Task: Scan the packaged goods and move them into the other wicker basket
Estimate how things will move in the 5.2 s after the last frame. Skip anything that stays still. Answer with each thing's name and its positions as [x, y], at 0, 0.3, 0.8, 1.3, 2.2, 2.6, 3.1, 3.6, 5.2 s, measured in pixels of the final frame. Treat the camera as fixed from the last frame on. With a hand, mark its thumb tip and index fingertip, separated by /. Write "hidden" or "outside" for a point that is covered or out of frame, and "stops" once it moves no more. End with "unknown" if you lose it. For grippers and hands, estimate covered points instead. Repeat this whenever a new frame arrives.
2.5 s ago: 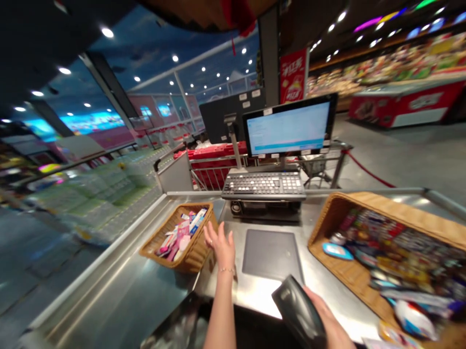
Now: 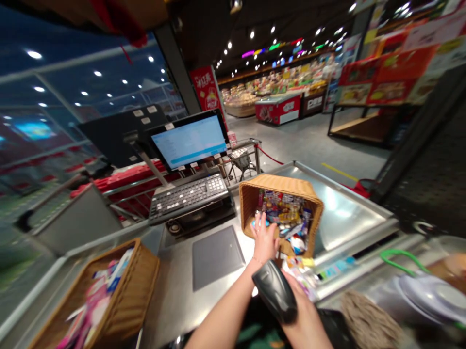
black handheld barcode scanner: [274, 290] [279, 289] [281, 284] [287, 279] [260, 283] [248, 279] [243, 275] [236, 280] hidden
long white and blue package: [293, 232] [293, 232] [293, 232] [287, 223] [227, 225] [216, 224] [214, 223] [206, 228] [182, 241]
left hand: [274, 240]/[276, 227] [294, 233]/[289, 228] [293, 235]/[291, 229] [286, 223]/[285, 223] [214, 233]/[217, 232] [203, 236]/[205, 234] [202, 233]/[204, 233] [195, 240]/[196, 238] [171, 255]/[172, 254]
right hand: [272, 294]/[267, 274] [283, 297]/[277, 274] [286, 294]/[281, 269] [289, 292]/[286, 265] [262, 291]/[256, 273] [251, 288]/[244, 270] [243, 279]/[242, 263] [235, 287]/[231, 275] unknown

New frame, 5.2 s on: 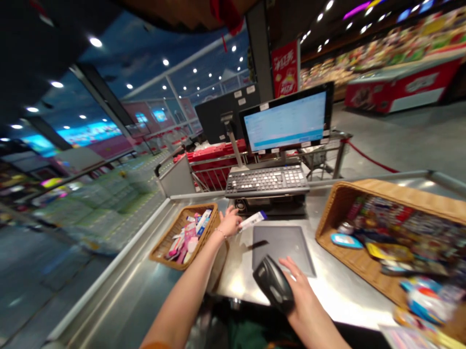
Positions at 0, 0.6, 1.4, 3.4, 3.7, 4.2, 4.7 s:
black handheld barcode scanner: hidden [267, 283] [258, 280] [252, 287] [254, 288] [259, 285] [264, 284]
long white and blue package: [252, 220] [243, 221] [231, 220] hidden [202, 225] stops
left hand: [241, 228]/[242, 227] [233, 228]/[234, 228] [222, 227]/[222, 229] unknown

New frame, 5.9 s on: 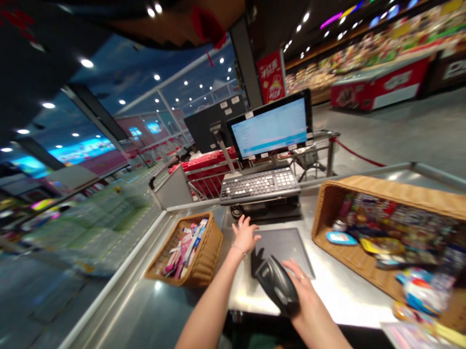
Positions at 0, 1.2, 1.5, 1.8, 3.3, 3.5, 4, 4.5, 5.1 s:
black handheld barcode scanner: [277, 283] [297, 281] [304, 282] [311, 284] [358, 290] [364, 289] [371, 291] [375, 290] [371, 290]
left hand: [260, 238]/[259, 230] [285, 243]/[284, 235] [292, 245]/[291, 237] [301, 248]/[300, 240] [352, 259]/[348, 250] [361, 261]/[356, 253] [365, 250]/[361, 241] [384, 255]/[377, 248] [376, 261]/[373, 252]
right hand: [288, 299]/[274, 273] [305, 297]/[294, 270] [312, 302]/[301, 274] [320, 306]/[309, 276] [371, 303]/[355, 279] [377, 302]/[360, 278] [386, 303]/[372, 276] [388, 301]/[372, 276] [388, 305]/[374, 279]

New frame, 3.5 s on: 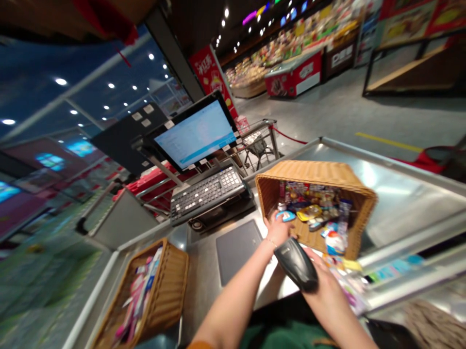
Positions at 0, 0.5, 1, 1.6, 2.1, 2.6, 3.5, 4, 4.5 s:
black handheld barcode scanner: [296, 264] [300, 262] [302, 260] [300, 261] [300, 264] [299, 265] [289, 267] [281, 268] [273, 269]
small yellow candy pack: [304, 214] [304, 214] [306, 216] [309, 219] [304, 220] [298, 219] [286, 217] [265, 216] [255, 217]
left hand: [297, 234]/[295, 227] [300, 222]/[297, 215] [311, 221]/[307, 217] [308, 228]/[306, 221] [304, 229]/[300, 220] unknown
right hand: [303, 271]/[293, 254] [309, 269]/[300, 249] [310, 267]/[300, 249] [311, 270]/[302, 250] [309, 273]/[297, 252] [307, 273]/[299, 252] [297, 275]/[284, 258] unknown

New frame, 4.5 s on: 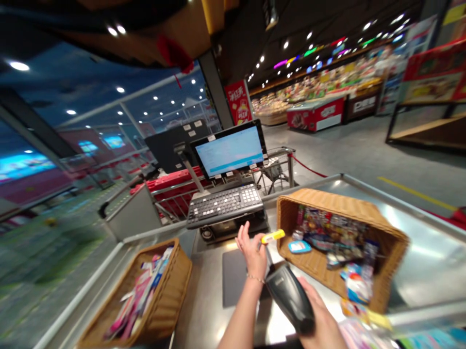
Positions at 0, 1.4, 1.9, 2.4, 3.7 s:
black handheld barcode scanner: [290, 296] [280, 305] [279, 306] [274, 307] [263, 312]
small yellow candy pack: [273, 237] [254, 238] [250, 238] [244, 239] [228, 245]
left hand: [260, 242]/[265, 237] [242, 247]/[247, 240] [237, 247]/[243, 240] [231, 249]/[238, 242] [216, 257]/[222, 248]
right hand: [297, 308]/[285, 286] [283, 324]/[272, 293] [281, 315]/[270, 292] [278, 324]/[268, 295] [268, 329]/[257, 302]

